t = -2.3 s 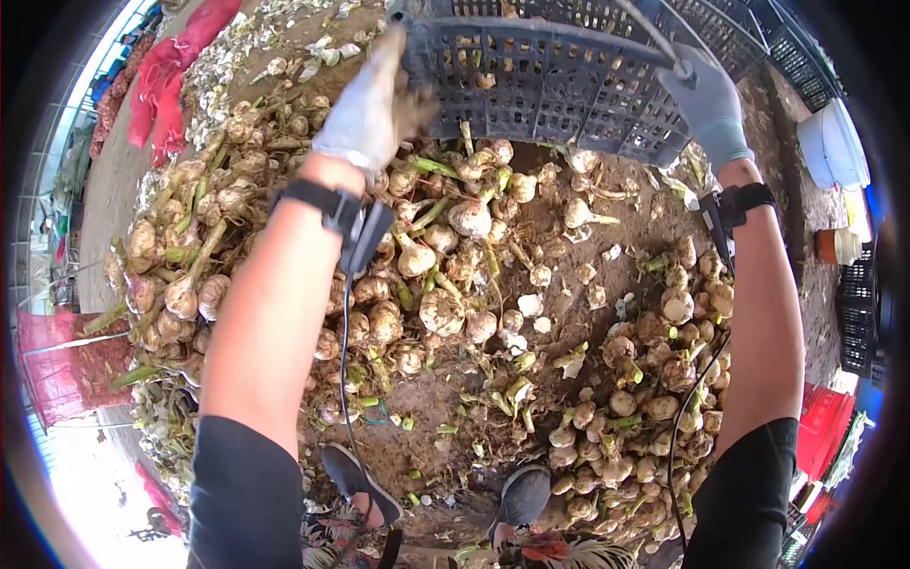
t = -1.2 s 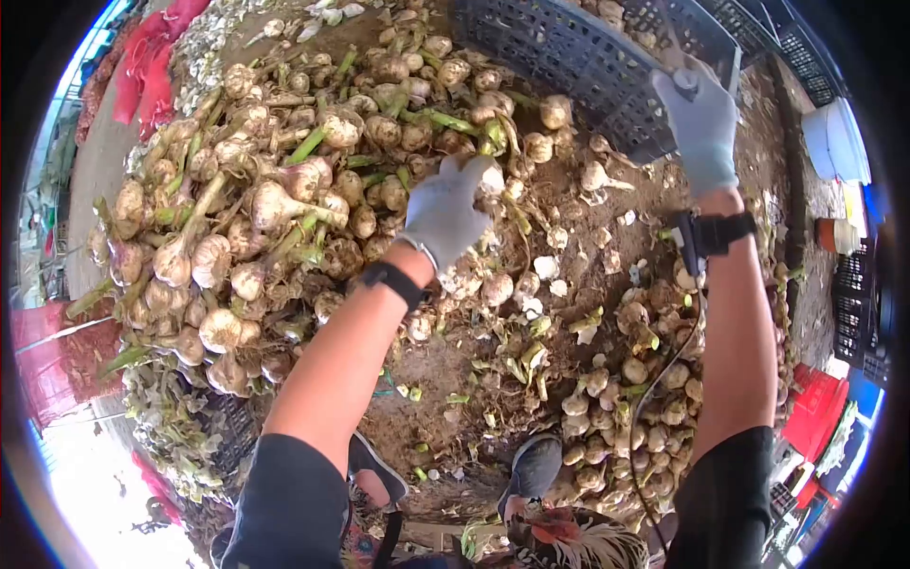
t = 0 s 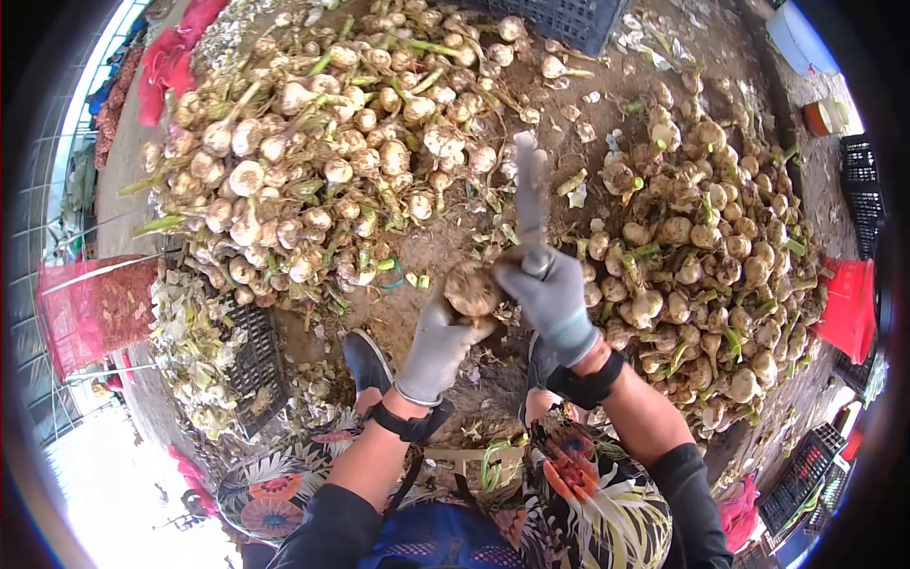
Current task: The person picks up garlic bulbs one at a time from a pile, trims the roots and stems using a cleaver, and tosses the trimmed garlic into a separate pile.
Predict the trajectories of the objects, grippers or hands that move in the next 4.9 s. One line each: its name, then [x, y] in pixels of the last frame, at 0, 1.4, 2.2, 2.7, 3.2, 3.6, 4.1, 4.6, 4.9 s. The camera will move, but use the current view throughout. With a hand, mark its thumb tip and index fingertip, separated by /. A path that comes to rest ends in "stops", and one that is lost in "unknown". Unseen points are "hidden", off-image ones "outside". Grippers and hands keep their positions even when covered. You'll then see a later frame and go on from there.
steel cleaver: [530, 196] [464, 315] [524, 286] [520, 294] [541, 252] [590, 173] [489, 262] [473, 276] [472, 283]
garlic bulb: [471, 289] [484, 266] [483, 281] [478, 254] hidden hidden hidden hidden hidden
garlic bulb: [444, 147] [444, 147] [444, 147] [444, 147] [457, 155] [470, 163] [494, 232] [499, 239] [494, 247]
left hand: [493, 318]/[482, 278] [475, 314]/[469, 259] [487, 335]/[495, 326] [462, 225]/[463, 263] [516, 142]/[488, 102] [480, 186]/[457, 146] [505, 273]/[486, 225] [504, 275]/[484, 222] [489, 291]/[480, 234]
right hand: [499, 271]/[498, 264] [525, 318]/[520, 300] [531, 316]/[530, 315] [525, 315]/[527, 317] [533, 296]/[532, 292] [544, 216]/[542, 212] [533, 274]/[531, 248] [536, 290]/[534, 270] [534, 292]/[534, 278]

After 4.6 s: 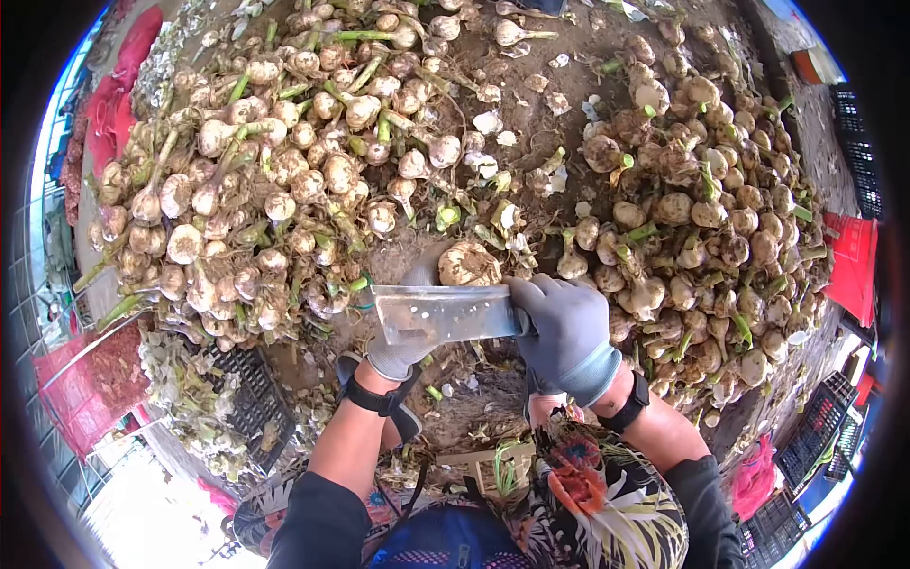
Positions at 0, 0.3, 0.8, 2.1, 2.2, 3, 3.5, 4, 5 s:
steel cleaver: [445, 313] [447, 316] [432, 328] [494, 286] [454, 302] [582, 194] [452, 291] [478, 250] [508, 282]
garlic bulb: [468, 266] [464, 277] [454, 285] [457, 361] [454, 352] hidden hidden hidden hidden
garlic bulb: [445, 151] [445, 151] [445, 151] [445, 151] [445, 151] [465, 160] [474, 255] [469, 292] [465, 312]
left hand: [479, 312]/[450, 241] [464, 336]/[448, 255] [465, 340]/[434, 260] [469, 369]/[468, 344] [455, 366]/[459, 351] [462, 181]/[461, 139] [480, 302]/[466, 243] [495, 347]/[465, 264] [481, 317]/[471, 314]
right hand: [520, 317]/[515, 296] [519, 314]/[517, 299] [509, 329]/[507, 315] [497, 315]/[498, 295] [484, 328]/[481, 306] [544, 255]/[541, 244] [518, 296]/[512, 271] [543, 292]/[538, 274] [522, 314]/[529, 315]

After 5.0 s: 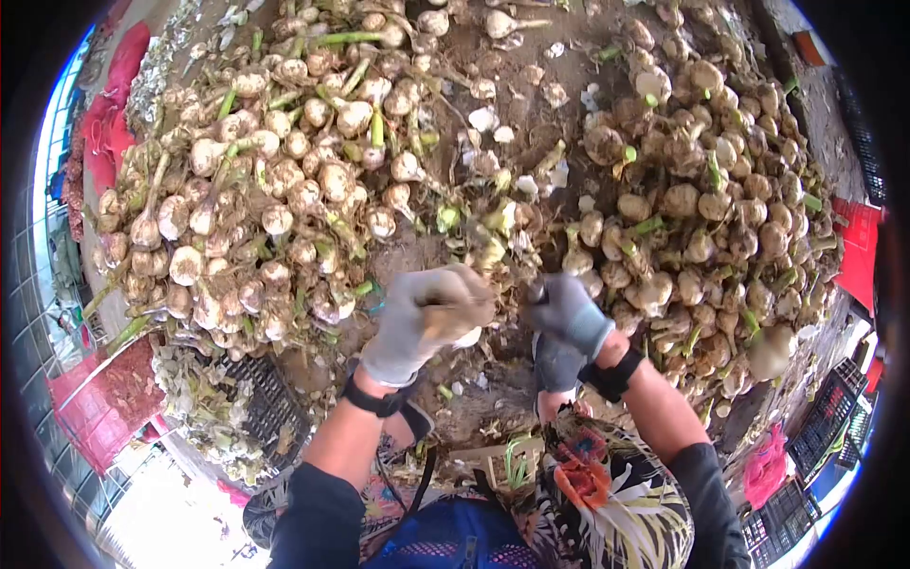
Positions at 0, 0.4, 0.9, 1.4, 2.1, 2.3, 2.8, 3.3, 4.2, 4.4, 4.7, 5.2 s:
steel cleaver: [512, 282] [510, 242] [583, 170] [450, 308] [530, 254] [491, 273] [547, 227] [538, 189] [498, 261] [528, 255] [515, 275] [544, 141]
garlic bulb: [464, 324] [691, 234] hidden hidden hidden hidden hidden hidden hidden hidden hidden hidden
garlic bulb: [404, 166] [404, 166] [458, 198] [471, 276] [477, 318] [470, 318] hidden hidden hidden hidden hidden hidden
garlic bulb: [397, 195] [397, 195] [397, 195] [397, 195] [397, 195] [397, 195] [396, 196] [471, 265] [467, 291] [471, 300] [465, 301] hidden
left hand: [477, 333]/[469, 327] [620, 246]/[609, 169] [464, 216]/[458, 177] [488, 311]/[469, 263] [503, 332]/[490, 294] [477, 341]/[482, 337] [411, 204]/[391, 186] [490, 297]/[476, 241] [489, 311]/[469, 271] [488, 312]/[476, 286] [483, 335]/[492, 328] [521, 190]/[516, 156]
right hand: [526, 315]/[534, 314] [529, 309]/[527, 304] [537, 239]/[534, 226] [519, 307]/[515, 287] [536, 294]/[538, 276] [532, 311]/[532, 295] [541, 292]/[540, 281] [497, 269]/[492, 251] [545, 302]/[541, 289] [536, 305]/[537, 289] [533, 312]/[536, 299] [523, 207]/[527, 191]

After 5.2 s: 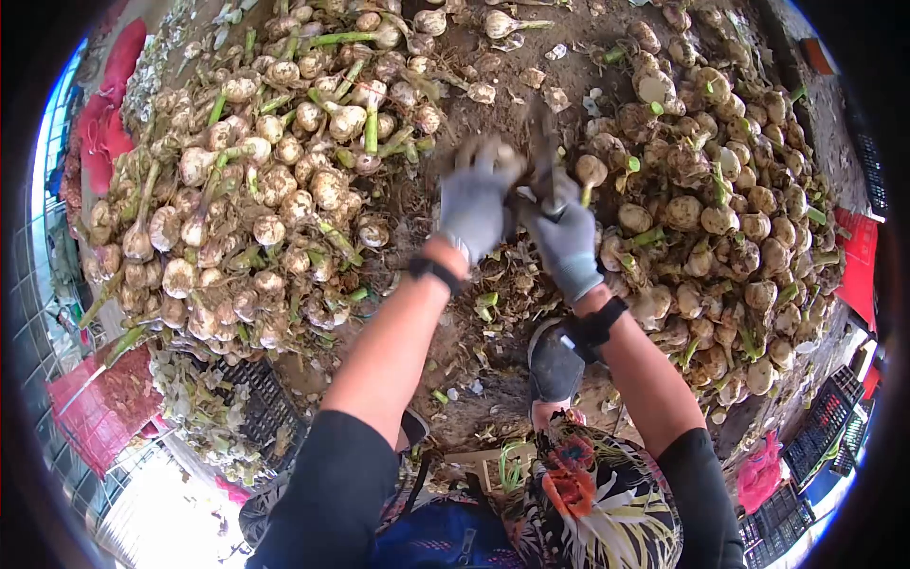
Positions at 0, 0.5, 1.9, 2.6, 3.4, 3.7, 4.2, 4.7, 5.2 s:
steel cleaver: [543, 149] [510, 239] [628, 212] [479, 271] [466, 318] [563, 247] [487, 291] [566, 236] [569, 185]
garlic bulb: hidden hidden [427, 182] [459, 297] [456, 310] [490, 341] [448, 348] hidden hidden
garlic bulb: hidden hidden [467, 130] [467, 130] [467, 130] [467, 130] [467, 130] [471, 134] [495, 248]
left hand: [518, 199]/[514, 164] [405, 326]/[397, 288] [441, 214]/[439, 171] [465, 319]/[457, 279] [458, 346]/[460, 315] [483, 352]/[495, 313] [456, 332]/[462, 310] [467, 153]/[455, 116] [517, 283]/[516, 241]
right hand: [520, 218]/[524, 201] [489, 303]/[493, 285] [572, 259]/[570, 250] [500, 311]/[497, 281] [511, 328]/[506, 305] [523, 315]/[513, 307] [512, 325]/[513, 312] [545, 303]/[545, 294] [527, 264]/[524, 242]

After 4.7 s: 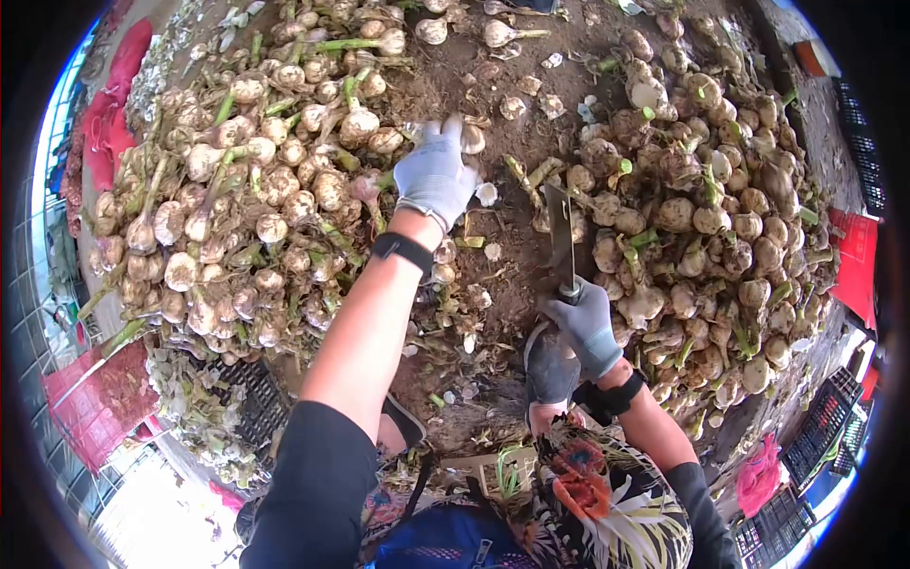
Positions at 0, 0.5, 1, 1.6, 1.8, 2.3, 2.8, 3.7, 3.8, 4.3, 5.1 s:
steel cleaver: [562, 238] [564, 185] [469, 295] [583, 240] [576, 225] [507, 283] [557, 245] [443, 312] [449, 314] [489, 271] [523, 250]
garlic bulb: [469, 139] [492, 250] [482, 259] [500, 293] [493, 278] [462, 293] hidden hidden hidden hidden hidden
garlic bulb with green stem: [433, 153] [433, 153] [433, 153] [433, 153] [433, 153] [433, 153] [446, 160] [460, 274] [462, 277] [468, 312] hidden
left hand: [466, 157]/[455, 121] [513, 281]/[512, 240] [488, 315]/[465, 254] [511, 324]/[508, 279] [496, 310]/[490, 273] [465, 301]/[468, 278] [489, 199]/[455, 148] [456, 322]/[449, 252] [462, 326]/[448, 252] [482, 341]/[485, 322] [455, 273]/[441, 238]
right hand: [541, 303]/[541, 295] [523, 262]/[520, 241] [536, 317]/[530, 294] [539, 311]/[528, 300] [519, 299]/[513, 284] [520, 329]/[524, 323] [540, 308]/[538, 301] [515, 310]/[510, 295] [514, 307]/[508, 292] [517, 309]/[516, 287] [517, 303]/[521, 288]

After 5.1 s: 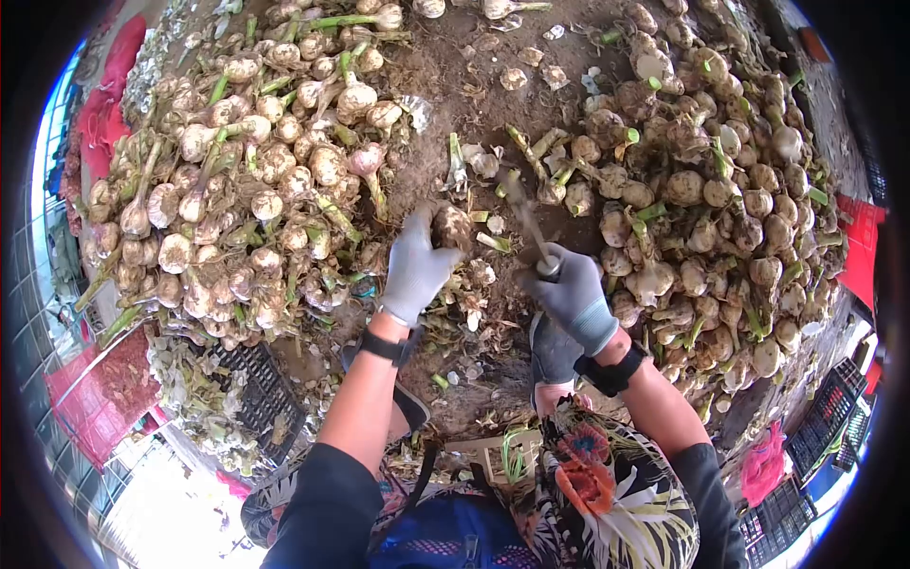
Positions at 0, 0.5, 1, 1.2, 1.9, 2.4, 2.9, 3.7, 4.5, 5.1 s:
steel cleaver: [528, 222] [449, 285] [513, 228] [513, 255] [549, 225] [457, 286] [528, 244] [552, 283] [493, 249] [462, 297]
garlic bulb: [451, 228] [464, 254] [468, 282] [475, 304] hidden hidden hidden hidden hidden hidden
garlic bulb: hidden hidden hidden hidden [445, 249] [464, 264] [470, 285] [751, 171] hidden hidden
left hand: [457, 246]/[441, 210] [463, 292]/[444, 238] [488, 303]/[471, 264] [489, 324]/[485, 301] [456, 260]/[429, 235] [470, 289]/[458, 265] [489, 303]/[476, 269] [616, 188]/[623, 114] [497, 304]/[495, 269] [488, 315]/[476, 271]
right hand: [522, 277]/[525, 261] [514, 296]/[510, 276] [544, 271]/[546, 260] [517, 289]/[520, 269] [536, 293]/[536, 284] [514, 306]/[513, 288] [543, 285]/[548, 271] [532, 322]/[535, 317] [517, 295]/[519, 267] [530, 306]/[526, 288]

